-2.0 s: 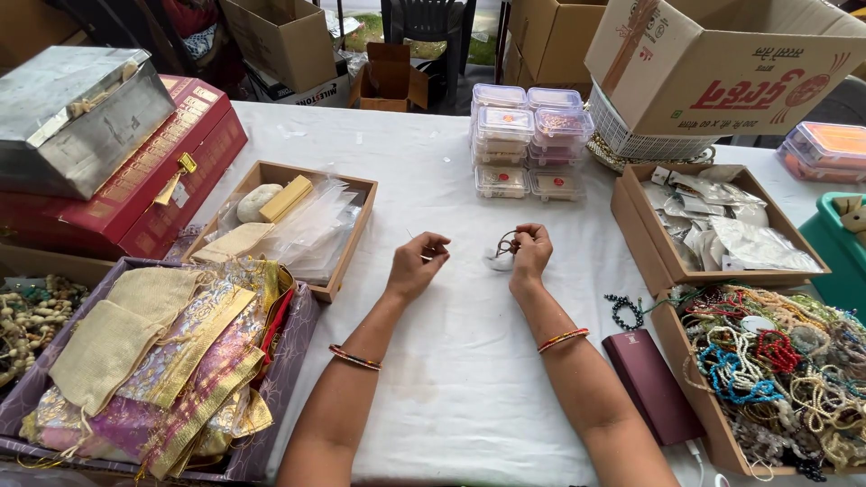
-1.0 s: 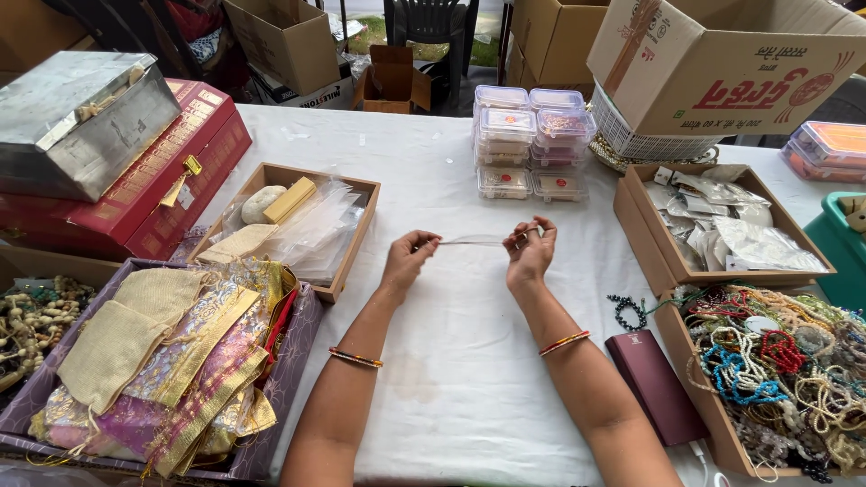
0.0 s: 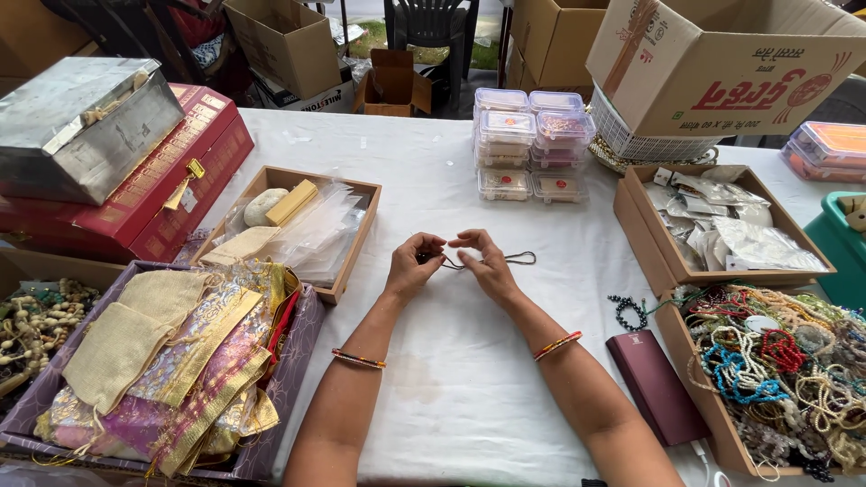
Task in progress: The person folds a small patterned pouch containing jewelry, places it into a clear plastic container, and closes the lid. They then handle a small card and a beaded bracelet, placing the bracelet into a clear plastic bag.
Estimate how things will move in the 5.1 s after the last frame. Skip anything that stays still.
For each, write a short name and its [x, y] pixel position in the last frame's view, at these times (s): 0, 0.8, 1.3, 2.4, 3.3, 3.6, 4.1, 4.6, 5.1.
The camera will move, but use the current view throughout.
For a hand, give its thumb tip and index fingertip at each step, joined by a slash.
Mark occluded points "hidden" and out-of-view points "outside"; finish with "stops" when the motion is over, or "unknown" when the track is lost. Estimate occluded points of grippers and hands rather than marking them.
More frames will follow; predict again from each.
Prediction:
dark beaded bracelet strand: [455, 262] [447, 253] [449, 269] [443, 240] [432, 246] [440, 250] [449, 258] [430, 239] [439, 250]
left hand: [443, 257]/[444, 245] [427, 235]/[435, 235] [444, 260]/[451, 255] [433, 239]/[438, 225] [434, 251]/[442, 232] [434, 239]/[447, 243] [444, 248]/[447, 260] [437, 242]/[441, 232] [444, 262]/[447, 241]
right hand: [459, 250]/[457, 243] [454, 255]/[458, 254] [455, 255]/[455, 251] [458, 251]/[462, 253] [441, 269]/[437, 266] [439, 267]/[430, 259] [461, 239]/[459, 245] [442, 262]/[440, 254] [451, 264]/[445, 261]

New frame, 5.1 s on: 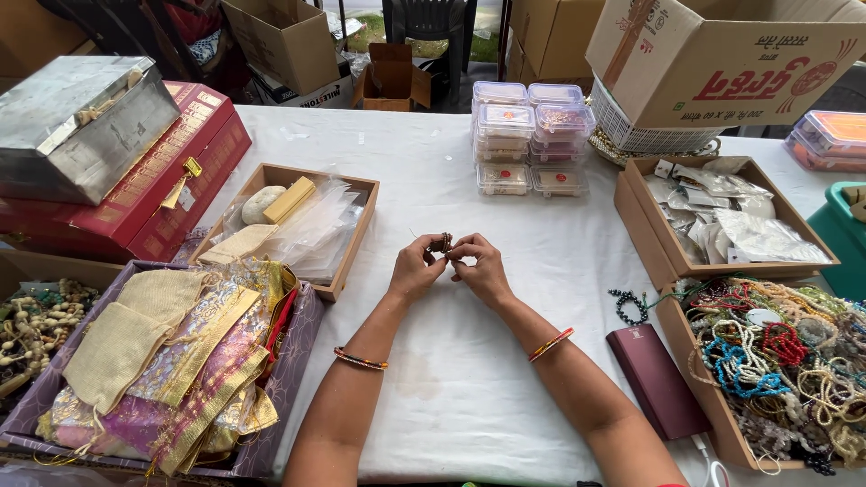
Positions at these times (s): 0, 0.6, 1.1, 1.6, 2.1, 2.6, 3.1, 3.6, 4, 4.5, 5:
left hand: [445, 257]/[447, 236] [446, 254]/[448, 250] [437, 242]/[440, 248] [448, 244]/[449, 252] [442, 239]/[450, 229] [445, 243]/[449, 250] [451, 246]/[449, 246] [439, 242]/[444, 245] stops
right hand: [453, 260]/[446, 257] [456, 251]/[453, 248] [447, 251]/[443, 244] [453, 249]/[455, 244] [452, 245]/[453, 243] [456, 246]/[462, 244] [459, 243]/[465, 240] [454, 243]/[451, 238] [457, 241]/[452, 244] stops

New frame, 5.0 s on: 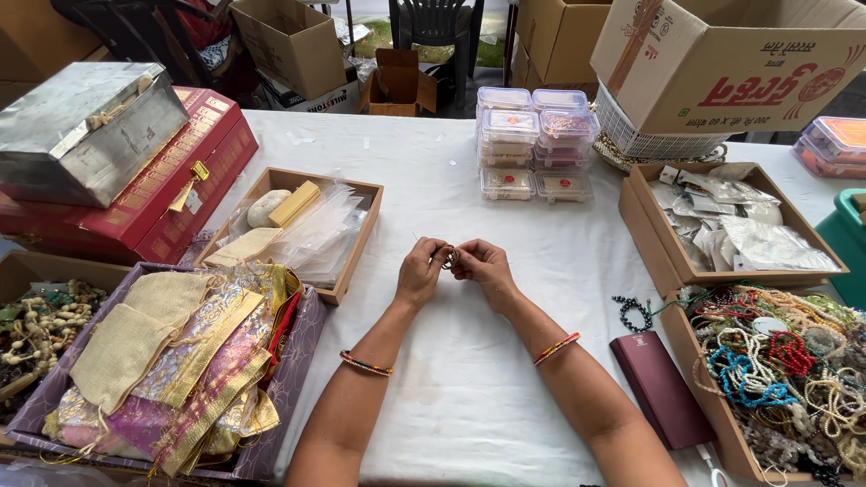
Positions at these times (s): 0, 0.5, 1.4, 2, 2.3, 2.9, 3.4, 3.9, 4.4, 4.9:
left hand: [450, 247]/[448, 248] [451, 247]/[449, 246] [450, 245]/[450, 247] [445, 241]/[449, 245] [448, 244]/[452, 246] [446, 242]/[452, 251] [454, 248]/[456, 244] [453, 253]/[451, 252] [327, 214]/[319, 193] [322, 226]/[317, 218]
right hand: [458, 249]/[455, 251] [454, 255]/[450, 253] [462, 252]/[465, 244] [461, 251]/[463, 236] [463, 249]/[469, 239] [460, 249]/[460, 246] [462, 251]/[457, 242] [459, 257]/[452, 249] [457, 263]/[452, 256] [458, 264]/[454, 256]

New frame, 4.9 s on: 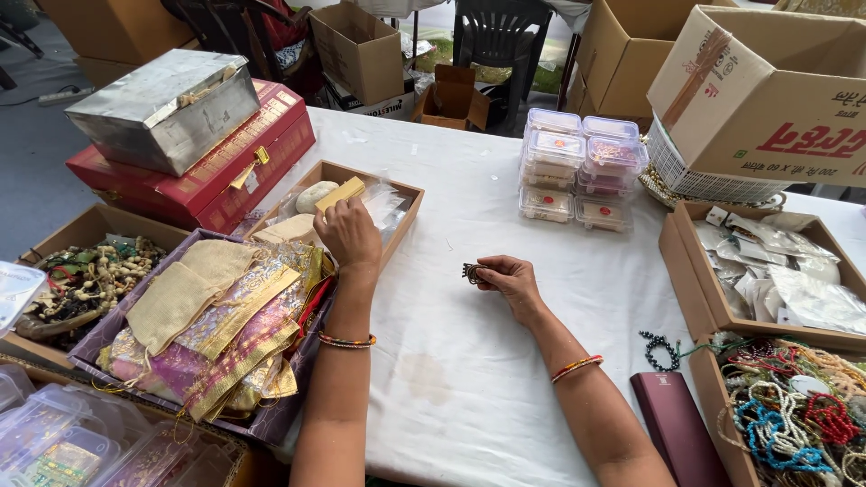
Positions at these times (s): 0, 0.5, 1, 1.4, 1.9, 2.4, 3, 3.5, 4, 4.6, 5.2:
dark beaded bracelet strand: [472, 273] [472, 273] [474, 274] [521, 245] [497, 258] [495, 260] [497, 255] [475, 264] [472, 271] [482, 272] [482, 273]
small clear plastic bag: hidden [376, 203] [369, 202] [462, 276] [474, 275] [461, 256] [461, 251] [455, 246] [452, 246] [462, 244] [460, 246]
left hand: [358, 214]/[355, 206] [366, 215]/[362, 206] [375, 205]/[376, 193] [466, 259]/[478, 253] [477, 285]/[471, 284] [473, 285]/[468, 285] [474, 276]/[467, 277] [452, 258]/[461, 252] [460, 263]/[462, 261] [462, 275]/[478, 255] [465, 278]/[482, 257]
right hand: [480, 268]/[476, 261] [480, 268]/[477, 262] [482, 269]/[479, 261] [526, 246]/[529, 237] [506, 255]/[506, 247] [503, 258]/[503, 250] [504, 256]/[504, 247] [482, 266]/[478, 257] [476, 273]/[471, 265] [485, 269]/[485, 262] [485, 270]/[490, 266]

